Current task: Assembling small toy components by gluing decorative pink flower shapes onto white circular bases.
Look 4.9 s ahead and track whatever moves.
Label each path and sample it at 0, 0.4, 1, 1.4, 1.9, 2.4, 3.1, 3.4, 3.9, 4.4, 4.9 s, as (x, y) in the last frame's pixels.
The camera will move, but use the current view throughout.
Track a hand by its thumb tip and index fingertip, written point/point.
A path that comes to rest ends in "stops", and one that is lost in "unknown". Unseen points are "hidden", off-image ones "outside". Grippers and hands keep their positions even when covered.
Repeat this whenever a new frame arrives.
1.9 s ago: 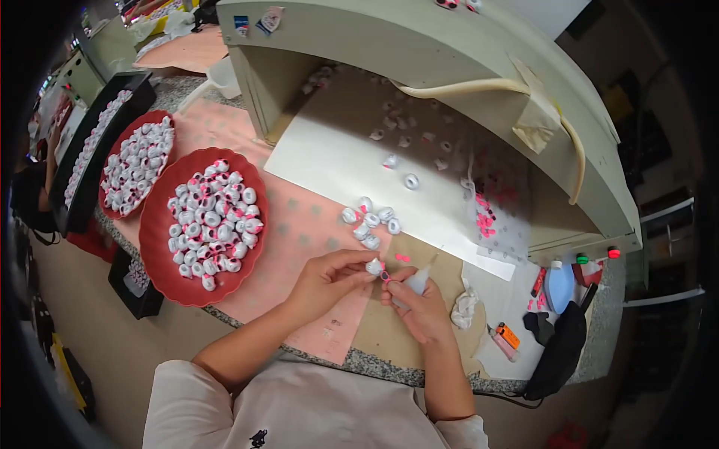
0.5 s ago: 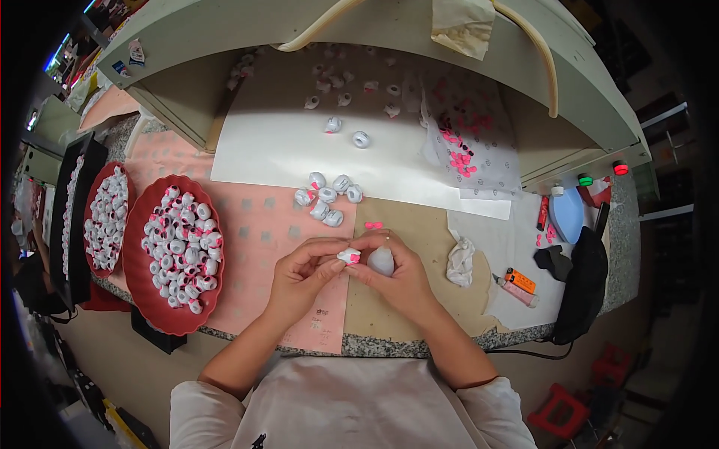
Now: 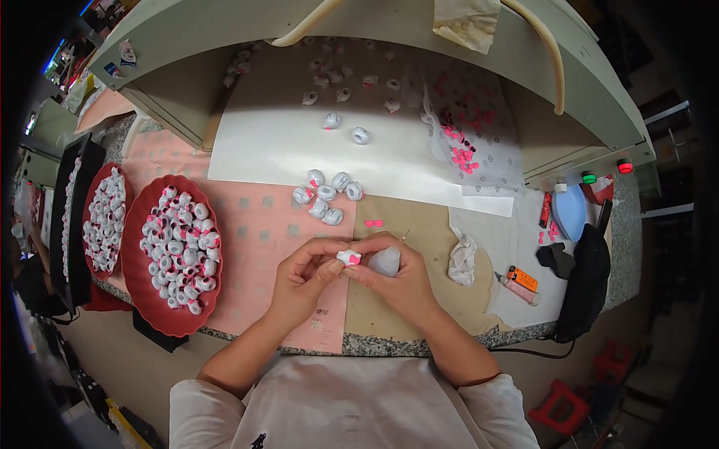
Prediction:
translucent glue bottle: (385, 260) (389, 255) (385, 258) (375, 260) (389, 259) (397, 270) (363, 284) (358, 285) (357, 287) (367, 280) (370, 281)
white toy head: (348, 257) (347, 251) (345, 255) (336, 256) (155, 262) hidden hidden hidden hidden hidden hidden
white toy head: (302, 194) (302, 194) (302, 194) (302, 194) (302, 194) (305, 208) (322, 242) stops
tiny pink sunglasses: (354, 262) (349, 259) (347, 263) (339, 264) hidden hidden hidden hidden hidden hidden hidden
left hand: (338, 265)/(344, 247) (337, 265)/(340, 242) (337, 269)/(340, 246) (323, 269)/(329, 247) (171, 281)/(147, 267) (273, 246)/(275, 215) (299, 278)/(295, 251) (298, 278)/(295, 254) (302, 277)/(301, 253) (304, 277)/(305, 253) (307, 275)/(306, 249)
right hand: (352, 272)/(356, 252) (356, 264)/(350, 242) (353, 266)/(349, 246) (340, 270)/(340, 247) (356, 252)/(354, 234) (376, 280)/(388, 263) (361, 286)/(366, 275) (353, 287)/(359, 276) (349, 290)/(358, 277) (354, 280)/(365, 272) (358, 281)/(368, 271)

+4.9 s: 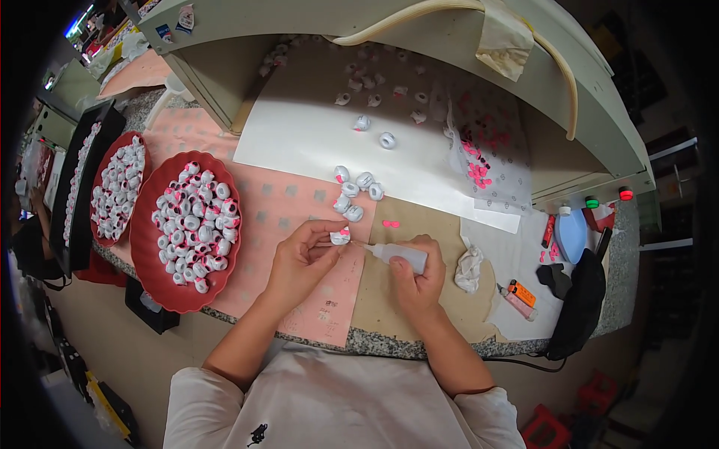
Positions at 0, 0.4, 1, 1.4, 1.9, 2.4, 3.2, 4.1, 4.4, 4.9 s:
translucent glue bottle: (401, 257) (408, 252) (426, 232) (401, 235) (377, 244) (386, 243) (387, 250) (392, 257) (406, 261) (473, 260)
white toy head: (339, 237) (340, 236) (340, 232) (340, 236) (343, 238) (349, 242) (354, 254) (322, 247) hidden hidden
tiny pink sunglasses: (391, 223) (391, 223) (391, 223) (372, 232) (348, 244) (352, 247) (358, 258) (327, 252) hidden hidden
left hand: (339, 249)/(341, 225) (343, 248)/(344, 223) (339, 246)/(340, 220) (327, 250)/(328, 225) (329, 252)/(331, 227) (339, 254)/(343, 233) (342, 255)/(345, 242) (287, 258)/(285, 236) (217, 311)/(195, 288) (460, 390)/(503, 377)
right hand: (390, 256)/(401, 248) (399, 253)/(407, 245) (411, 229)/(425, 222) (385, 230)/(389, 224) (348, 249)/(350, 247) (356, 249)/(361, 248) (354, 261)/(359, 243) (360, 248)/(350, 241) (396, 239)/(374, 233) (452, 252)/(467, 232)

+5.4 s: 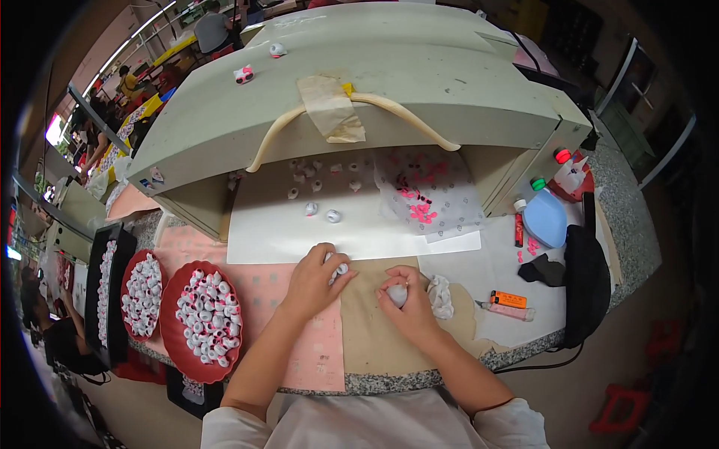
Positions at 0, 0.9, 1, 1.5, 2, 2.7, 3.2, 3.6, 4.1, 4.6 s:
translucent glue bottle: (397, 295) (442, 290) (457, 286) (469, 265) (456, 231) (472, 239) (452, 241) (425, 295) (343, 324) (341, 326)
white toy head: hidden (345, 320) (345, 320) (345, 320) (345, 320) (345, 320) (345, 319) (345, 319) (321, 310) (331, 314)
left hand: (351, 274)/(343, 261) (452, 185)/(435, 162) (459, 189)/(441, 156) (453, 183)/(451, 150) (436, 208)/(431, 177) (445, 242)/(439, 230) (403, 297)/(396, 288) (325, 327)/(326, 310) (296, 323)/(298, 308) (306, 322)/(301, 303)
right hand: (380, 295)/(392, 273) (420, 280)/(438, 266) (433, 276)/(451, 262) (452, 253)/(460, 247) (445, 228)/(454, 217) (460, 234)/(467, 221) (442, 235)/(448, 226) (406, 292)/(409, 279) (339, 330)/(343, 319) (336, 327)/(343, 319)

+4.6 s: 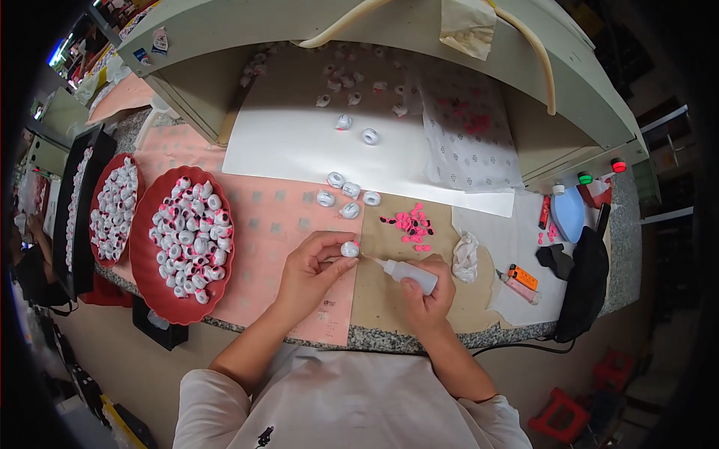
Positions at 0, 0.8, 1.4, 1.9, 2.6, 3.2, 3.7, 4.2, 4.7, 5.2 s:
translucent glue bottle: (411, 276) (410, 278) (420, 274) (422, 271) (439, 258) (411, 263) (379, 265) (380, 259) (381, 263) (383, 257)
white toy head: (349, 249) (349, 250) (352, 249) (349, 247) (346, 243) (347, 249) (353, 250) (356, 256) (357, 258) (360, 264)
tiny pink sunglasses: hidden hidden hidden hidden hidden (379, 258) (340, 262) (342, 262) (350, 259) (355, 255)
left hand: (352, 262)/(349, 233) (354, 261)/(353, 237) (358, 260)/(356, 239) (359, 258)/(355, 239) (347, 260)/(346, 236) (327, 265)/(328, 240) (329, 268)/(332, 241) (332, 269)/(339, 246) (336, 265)/(344, 249) (342, 258)/(349, 243)
right hand: (404, 277)/(414, 266) (403, 278)/(411, 269) (410, 275)/(422, 264) (415, 271)/(424, 264) (425, 251)/(437, 247) (382, 258)/(383, 253) (349, 267)/(350, 262) (351, 265)/(360, 256) (352, 266)/(354, 245) (352, 262)/(356, 246)

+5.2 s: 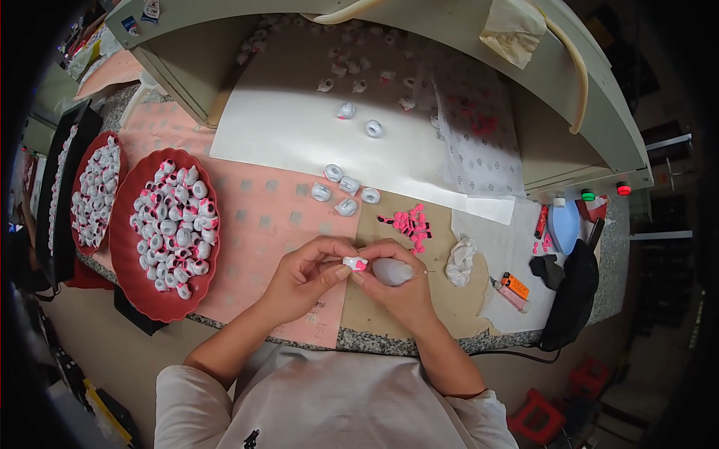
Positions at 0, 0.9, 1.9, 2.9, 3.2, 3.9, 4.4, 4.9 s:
translucent glue bottle: (391, 271) (389, 324) (337, 447) outside outside (361, 386) (392, 372) (421, 288)
white toy head: (354, 264) (313, 303) hidden hidden hidden hidden hidden hidden
white toy head: (346, 207) (346, 207) (346, 207) (346, 207) (346, 207) (348, 220) (362, 248) (346, 246)
tiny pink sunglasses: (359, 267) (322, 311) hidden hidden hidden hidden hidden hidden
left hand: (344, 271)/(353, 254) (278, 319)/(291, 287) unknown
right hand: (356, 275)/(361, 256) (335, 316)/(335, 291) (294, 438)/(291, 410) (313, 447)/(309, 438) (299, 448)/(298, 435) (334, 385)/(346, 373) (384, 376)/(391, 357) (416, 291)/(424, 278)

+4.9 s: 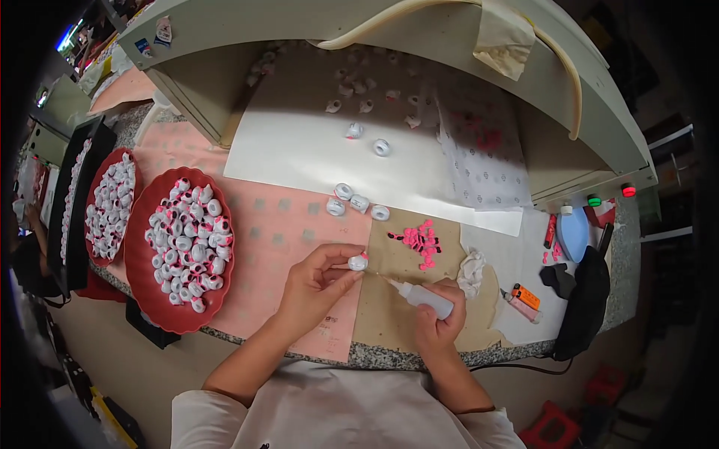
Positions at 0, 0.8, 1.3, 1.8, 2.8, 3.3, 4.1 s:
translucent glue bottle: (427, 299) (419, 298) (427, 294) (431, 294) (458, 274) (420, 289) (408, 284)
white toy head: (357, 263) (358, 268) (358, 266) (356, 264) (353, 260) (365, 268) (372, 277)
tiny pink sunglasses: (427, 265) (427, 265) (427, 265) (427, 265) (425, 265) (386, 284) (372, 286)
right hand: (422, 302)/(429, 289) (408, 303)/(422, 285) (419, 298)/(428, 285) (425, 298)/(433, 285) (439, 272)/(451, 265) (391, 291)/(396, 284) (379, 291)/(385, 287)

